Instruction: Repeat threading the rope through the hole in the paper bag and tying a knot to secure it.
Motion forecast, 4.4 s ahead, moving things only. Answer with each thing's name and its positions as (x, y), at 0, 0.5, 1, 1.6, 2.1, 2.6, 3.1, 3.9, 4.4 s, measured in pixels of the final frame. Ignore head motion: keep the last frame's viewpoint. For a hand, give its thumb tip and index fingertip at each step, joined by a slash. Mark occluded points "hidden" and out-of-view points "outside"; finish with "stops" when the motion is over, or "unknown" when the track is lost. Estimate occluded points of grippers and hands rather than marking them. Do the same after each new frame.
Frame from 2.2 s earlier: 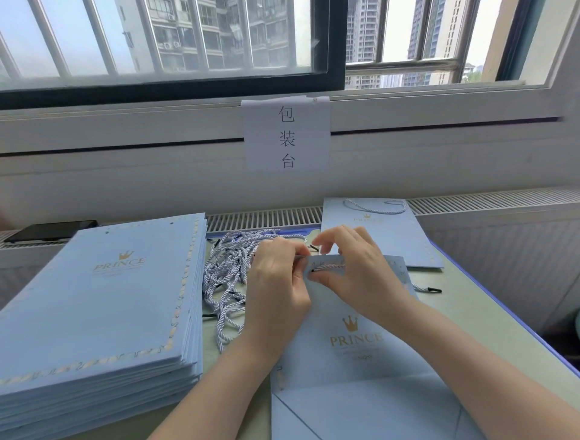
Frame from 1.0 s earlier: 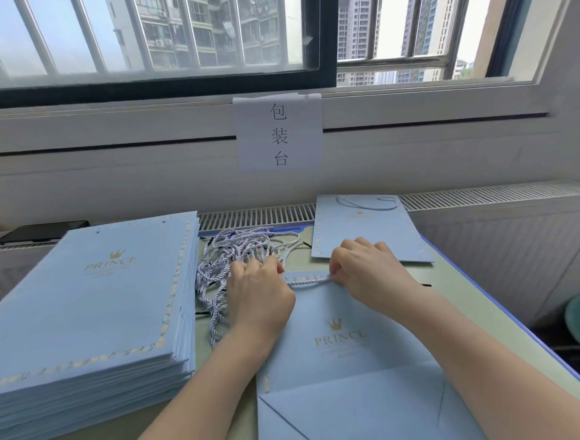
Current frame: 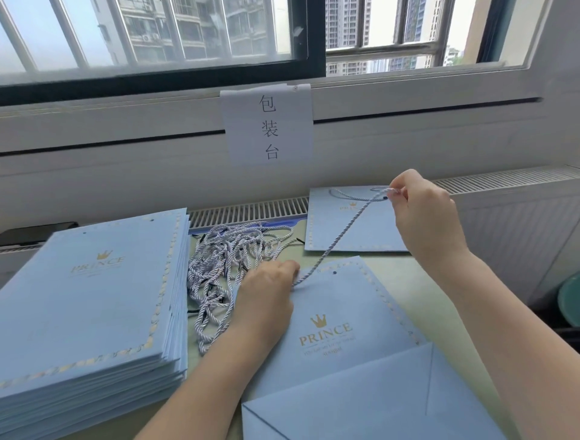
light blue paper gift bag: (343, 358) (342, 361) (338, 360) (336, 351) (336, 352) (335, 359) (333, 361) (331, 358) (331, 369)
twisted blue-white rope with black tips: (352, 222) (362, 296) (356, 304) (352, 297) (358, 299) (364, 319) (363, 321) (357, 314) (364, 327)
left hand: (278, 276)/(297, 259) (308, 266)/(293, 259) (299, 258)/(288, 256) (292, 256)/(282, 258) (299, 249)/(288, 252) (306, 256)/(296, 255) (308, 259)/(297, 259) (304, 259)/(293, 258) (306, 260)/(295, 266)
right hand: (395, 188)/(396, 191) (349, 249)/(330, 256) (341, 251)/(324, 261) (335, 245)/(317, 252) (322, 245)/(319, 240) (338, 265)/(324, 257) (336, 269)/(331, 265) (333, 258)/(322, 257) (339, 275)/(328, 270)

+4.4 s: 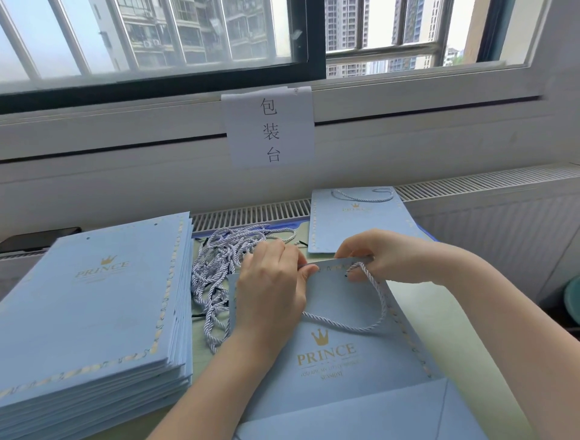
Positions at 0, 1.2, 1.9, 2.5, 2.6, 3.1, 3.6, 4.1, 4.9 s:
light blue paper gift bag: (337, 372) (331, 365) (333, 371) (338, 377) (337, 377) (353, 406) (337, 375) (361, 353) (344, 276)
twisted blue-white rope with black tips: (370, 329) (355, 321) (365, 330) (380, 334) (381, 333) (418, 389) (358, 332) (365, 312) (336, 247)
left hand: (310, 263)/(299, 268) (302, 256)/(292, 261) (309, 258)/(297, 261) (316, 258)/(304, 263) (314, 259)/(303, 264) (350, 269)/(333, 274) (302, 267)/(293, 272) (374, 309)/(361, 302) (263, 254)/(274, 255)
right hand: (344, 278)/(332, 272) (339, 254)/(327, 257) (346, 273)/(331, 267) (349, 258)/(338, 265) (351, 252)/(340, 264) (391, 293)/(387, 291) (355, 251)/(350, 251) (368, 230)/(379, 225) (447, 177)/(453, 177)

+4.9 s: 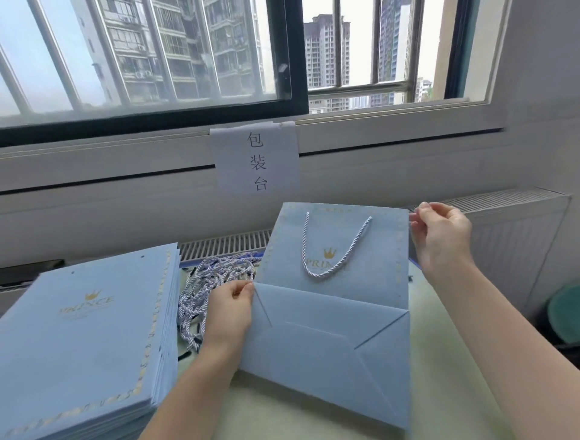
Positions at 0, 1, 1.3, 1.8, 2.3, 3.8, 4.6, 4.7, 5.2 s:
light blue paper gift bag: (328, 304) (326, 215) (334, 241) (331, 242) (335, 243) (304, 260) stops
light blue paper gift bag: (77, 336) (77, 336) (77, 336) (77, 336) (77, 336) (50, 350) (224, 304) (260, 298) (347, 338)
left hand: (250, 284)/(261, 285) (236, 249)/(255, 247) (261, 284)/(267, 261) (286, 288)/(293, 266) (276, 306)/(284, 283) (162, 302)/(162, 293) (308, 332)/(314, 316) (312, 285)/(304, 281) (261, 279)/(234, 259)
right hand: (420, 206)/(425, 206) (371, 228)/(354, 229) (384, 221)/(374, 229) (340, 254)/(339, 260) (347, 265)/(345, 262) (275, 312)/(266, 307) (313, 245)/(305, 256) (331, 238)/(314, 245) (354, 254)/(362, 274)

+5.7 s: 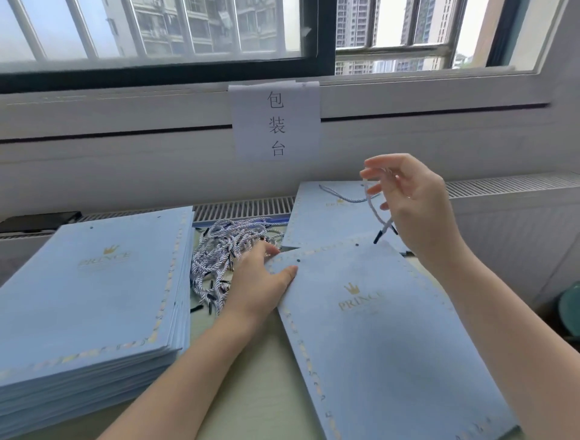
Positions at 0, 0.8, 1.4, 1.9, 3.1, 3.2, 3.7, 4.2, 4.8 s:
light blue paper gift bag: (385, 336) (393, 345) (393, 345) (393, 345) (392, 344) stops
twisted blue-white rope with black tips: (370, 195) (343, 219) (340, 261) (382, 264) (340, 249) (336, 259) (404, 253) (308, 249) (412, 254)
left hand: (292, 265)/(280, 252) (299, 242)/(304, 246) (289, 269)/(300, 216) (306, 255)/(307, 236) (294, 266)/(288, 257) (290, 263)/(290, 258) (285, 243)/(296, 233) (285, 245)/(290, 231) (283, 242)/(296, 228)
right hand: (382, 173)/(365, 166) (376, 215)/(353, 214) (292, 265)/(298, 267) (300, 258)/(300, 259) (325, 227)/(320, 226) (319, 238)/(315, 238) (310, 236)/(310, 238) (310, 249)/(310, 250) (304, 249)/(303, 239)

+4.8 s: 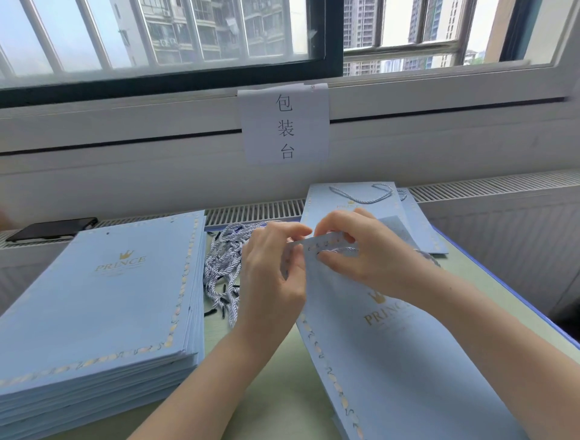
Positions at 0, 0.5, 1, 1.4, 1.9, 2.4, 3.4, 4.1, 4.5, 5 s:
light blue paper gift bag: (410, 345) (408, 343) (409, 344) (407, 346) (407, 344) (404, 355) (397, 365) (397, 370) (399, 377) (397, 382)
twisted blue-white rope with black tips: (428, 256) (419, 250) (425, 258) (426, 263) (423, 257) (333, 277) (370, 297) (367, 300) (369, 300) (366, 322)
left hand: (296, 245)/(309, 231) (321, 257)/(320, 243) (312, 268)/(321, 251) (308, 267)/(319, 257) (305, 265)/(318, 251) (289, 275)/(297, 268) (324, 282)/(306, 261) (320, 281)/(303, 267) (322, 279)/(300, 271) (316, 279)/(302, 278)
right hand: (317, 252)/(315, 242) (309, 259)/(312, 236) (309, 259)/(304, 239) (305, 260)/(302, 240) (309, 257)/(310, 235) (340, 268)/(344, 272) (349, 249)/(333, 254) (339, 256)/(334, 258) (340, 256)/(330, 257) (328, 266)/(316, 271)

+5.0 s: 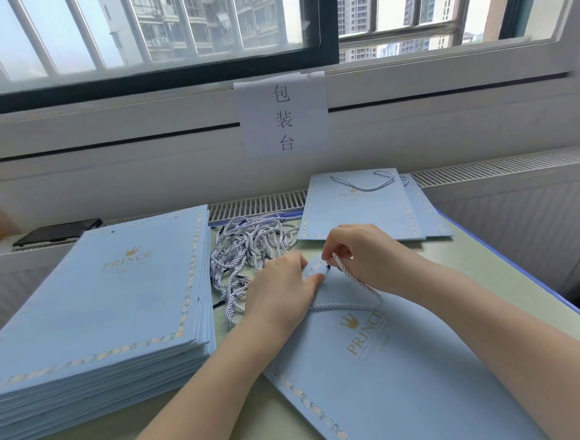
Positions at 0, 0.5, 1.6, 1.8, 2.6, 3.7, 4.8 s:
light blue paper gift bag: (408, 363) (407, 363) (410, 364) (409, 366) (414, 369) (417, 366) (415, 345)
twisted blue-white rope with black tips: (374, 306) (371, 310) (375, 317) (372, 319) (381, 332) (384, 335) (383, 309)
left hand: (323, 267)/(308, 267) (305, 262)/(314, 269) (312, 250)/(325, 253) (309, 257)/(317, 257) (300, 255)/(315, 260) (305, 274)/(312, 255) (289, 233)/(291, 218)
right hand: (334, 253)/(322, 259) (324, 256)/(316, 258) (312, 259)/(313, 238) (316, 256)/(315, 246) (317, 239)/(322, 242) (323, 235)/(316, 232) (341, 215)/(334, 217)

